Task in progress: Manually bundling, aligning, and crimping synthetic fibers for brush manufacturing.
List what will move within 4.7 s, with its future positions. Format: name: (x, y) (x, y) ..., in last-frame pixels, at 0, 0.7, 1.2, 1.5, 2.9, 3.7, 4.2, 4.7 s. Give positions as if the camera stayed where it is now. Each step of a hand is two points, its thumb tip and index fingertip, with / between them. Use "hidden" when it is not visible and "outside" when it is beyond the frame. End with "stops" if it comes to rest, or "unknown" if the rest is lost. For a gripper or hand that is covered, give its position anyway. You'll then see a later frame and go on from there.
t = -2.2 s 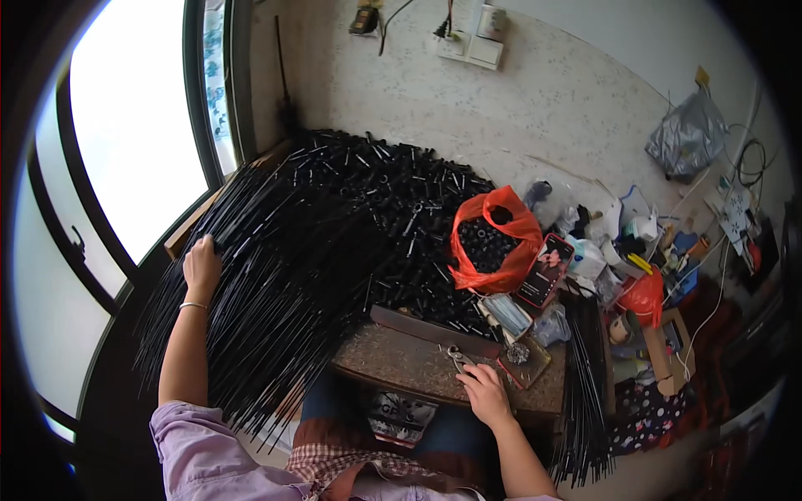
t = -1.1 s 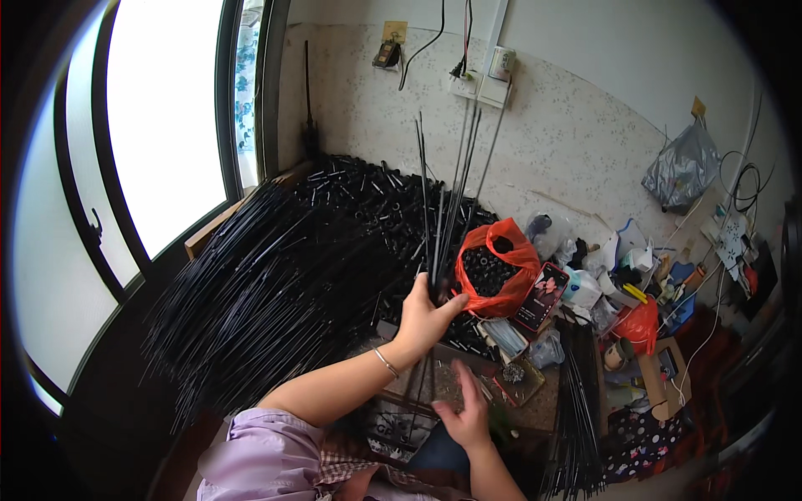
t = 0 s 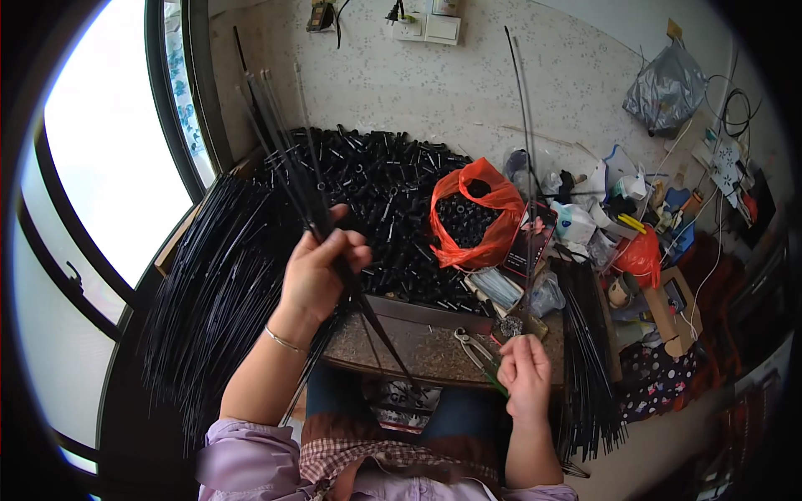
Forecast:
bundle of thin black rods: (328, 244) (404, 269) (412, 284) (409, 286) (387, 333) (387, 331) (386, 301) (405, 289)
left hand: (348, 244)/(352, 226) (428, 291)/(432, 283) (423, 320)/(434, 305) (418, 320)/(426, 312) (392, 384)/(405, 375) (414, 385)/(419, 373) (420, 364)/(434, 355) (443, 345)/(455, 336)
right hand: (533, 347)/(516, 364) (419, 369)/(413, 379) (438, 325)/(407, 331) (400, 358)/(395, 345) (425, 297)/(429, 295) (412, 371)/(400, 355) (475, 286)/(478, 282) (491, 291)/(494, 289)

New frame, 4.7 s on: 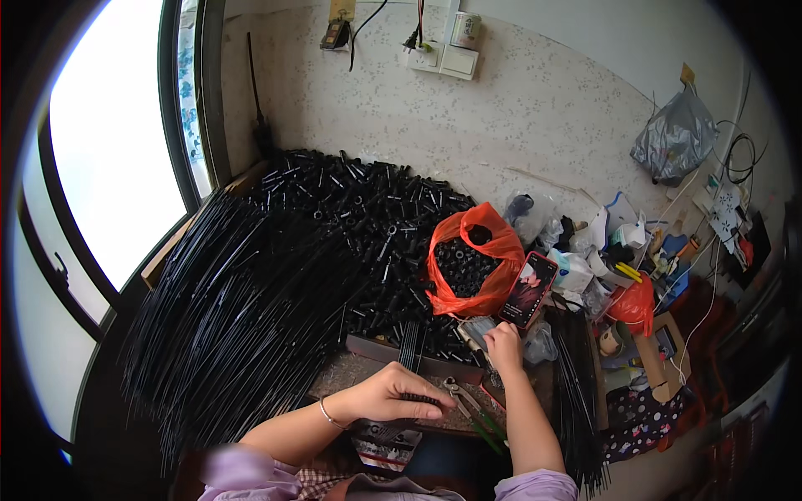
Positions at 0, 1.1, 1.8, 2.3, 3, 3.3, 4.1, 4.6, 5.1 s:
bundle of thin black rods: (409, 363) (364, 406) (390, 391) (391, 377) (386, 388) (383, 382) stops
thin metal wire: (490, 331) (409, 441) hidden hidden hidden hidden hidden hidden hidden
left hand: (444, 424)/(456, 415) (412, 460)/(420, 446) (393, 439)/(412, 398) (393, 418)/(409, 377) (385, 441)/(402, 399) (381, 425)/(401, 389) (378, 414)/(400, 391) (377, 430)/(397, 390) (375, 411)/(399, 386)
right hand: (491, 350)/(494, 348) (440, 458)/(427, 451) (389, 496)/(376, 488) (412, 433)/(382, 430) (482, 345)/(485, 340) (437, 338)/(436, 340) (461, 330)/(462, 327) (449, 333)/(446, 327) (463, 327)/(463, 326)

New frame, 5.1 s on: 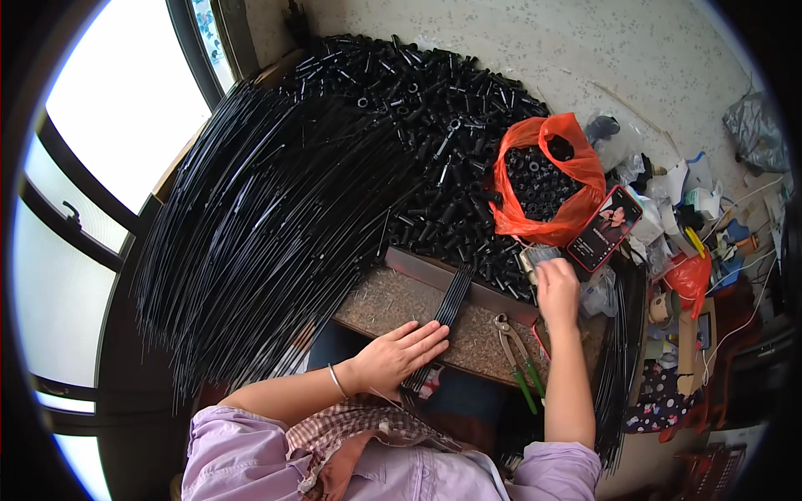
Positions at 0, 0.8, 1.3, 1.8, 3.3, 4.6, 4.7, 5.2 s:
bundle of thin black rods: (432, 342) (431, 339) (427, 344) (421, 347) (415, 357) (420, 353) (422, 349) (418, 367)
thin metal wire: (531, 264) (478, 274) (471, 277) (465, 281) (464, 288) (471, 284) (473, 282) (464, 296)
left hand: (416, 382)/(453, 353) (420, 393)/(452, 349) (414, 395)/(450, 355) (407, 400)/(445, 355) (412, 422)/(439, 372) (416, 411)/(443, 364) (418, 410)/(446, 363) (417, 432)/(442, 381)
right hand: (550, 282)/(550, 281) (499, 294)/(494, 288) (490, 296)/(486, 291) (488, 299)/(482, 294) (487, 304)/(487, 298) (499, 303)/(494, 299) (500, 300)/(495, 296) (483, 309)/(495, 288)

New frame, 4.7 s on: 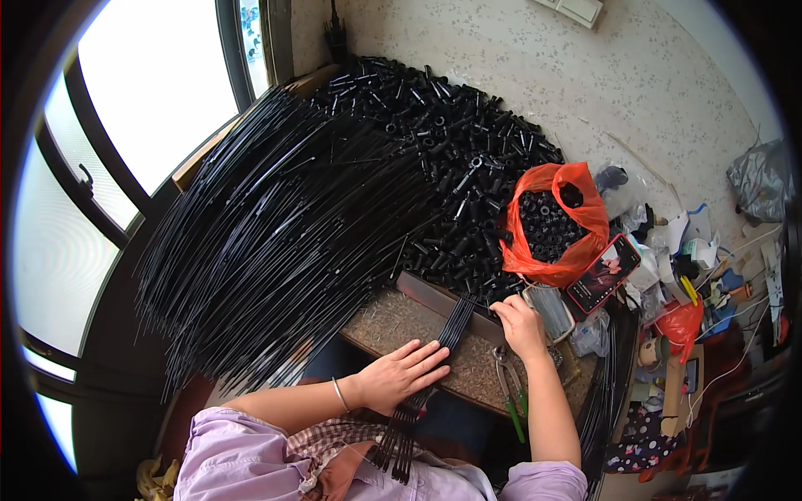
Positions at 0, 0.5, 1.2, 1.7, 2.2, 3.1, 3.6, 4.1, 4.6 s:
bundle of thin black rods: (435, 363) (430, 379) (435, 379) (436, 375) (434, 380) (425, 383) (423, 384) (425, 390) (408, 431)
thin metal wire: (486, 307) (477, 319) (485, 320) (489, 317) (484, 320) (490, 333) (485, 329) (473, 330) hidden
left hand: (425, 420)/(456, 377) (422, 440)/(451, 393) (409, 426)/(453, 397) (411, 424)/(455, 391) (412, 427)/(455, 394) (410, 428)/(446, 396) (402, 425)/(445, 398) (407, 436)/(447, 403) (406, 477)/(436, 433)
right hand: (509, 325)/(504, 321) (493, 332)/(505, 314) (509, 340)/(503, 334) (509, 338)/(504, 334) (504, 336)/(500, 334) (513, 354)/(511, 346) (514, 348)/(505, 341) (497, 347)/(491, 342) outside/(408, 478)

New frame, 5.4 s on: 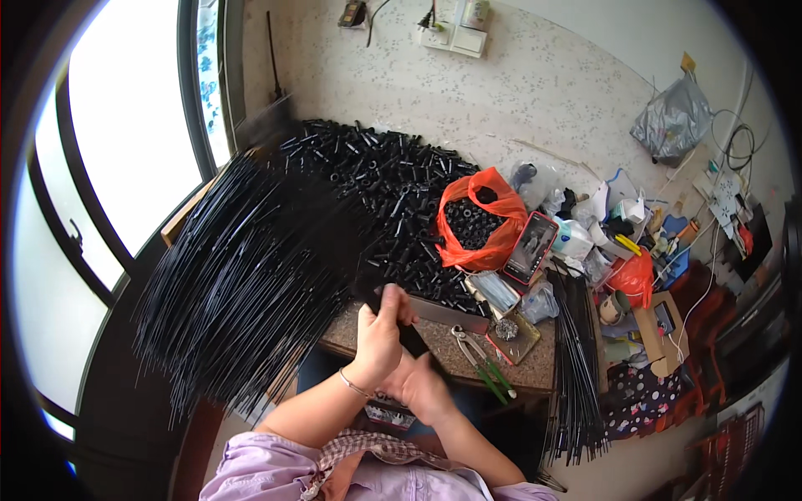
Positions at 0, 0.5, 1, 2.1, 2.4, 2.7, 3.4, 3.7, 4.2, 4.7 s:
bundle of thin black rods: (373, 293) (539, 290) hidden (436, 338) (436, 353) (436, 371) (385, 400) (384, 397) (394, 383) (398, 376)
black plastic runner sleeve: hidden hidden hidden (409, 187) (418, 244) (419, 259) (382, 316) (382, 343) (401, 331) (404, 328)
black plastic end cap: hidden hidden hidden hidden hidden (422, 263) (369, 308) (356, 340) (372, 328) (375, 334)
thin metal wire: hidden hidden hidden (436, 302) (436, 311) (444, 327) (407, 341) (392, 346) (409, 339) (411, 333)
thin metal wire: hidden hidden hidden (436, 305) (436, 316) (444, 332) (407, 346) (391, 352) hidden hidden
left hand: (403, 300)/(415, 319) (478, 367)/(489, 338) (445, 308)/(466, 313) (421, 219)/(422, 212) (421, 274)/(423, 269) (424, 279)/(424, 273) (394, 316)/(394, 319) (385, 355)/(391, 346) (400, 342)/(406, 334) (407, 348)/(409, 333)
right hand: (430, 368)/(400, 369) (552, 298)/(531, 289) (440, 324)/(429, 319) (455, 314)/(450, 313) (456, 326)/(452, 324) (460, 340)/(456, 339) (408, 366)/(407, 366) (410, 358)/(410, 356) (414, 352)/(420, 348) (417, 345)/(423, 341)

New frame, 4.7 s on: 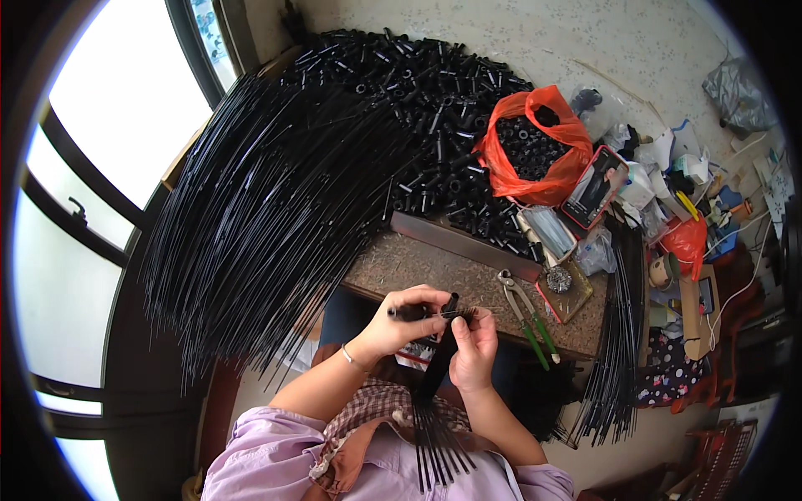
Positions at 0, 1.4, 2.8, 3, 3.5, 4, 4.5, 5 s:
bundle of thin black rods: (435, 373) (441, 401) (429, 419) (424, 416) (382, 417) (386, 410) (403, 410) (428, 417)
black plastic runner sleeve: (450, 306) (462, 324) (444, 352) (438, 348) (416, 355) (420, 350) (436, 348) (458, 358)
black plastic end cap: (406, 312) (457, 284) (448, 316) (440, 310) (428, 331) (431, 325) (446, 324) (472, 331)
left hand: (452, 336)/(456, 313) (486, 301)/(503, 282) (466, 349)/(457, 335) (461, 347)/(449, 330) (416, 381)/(422, 352) (417, 375)/(429, 348) (432, 374)/(444, 353) (452, 386)/(462, 365)
right hand: (466, 331)/(474, 322) (473, 359)/(465, 352) (460, 378)/(449, 368) (454, 376)/(445, 366) (428, 377)/(423, 357) (429, 376)/(427, 356) (444, 375)/(441, 365) (472, 384)/(461, 370)

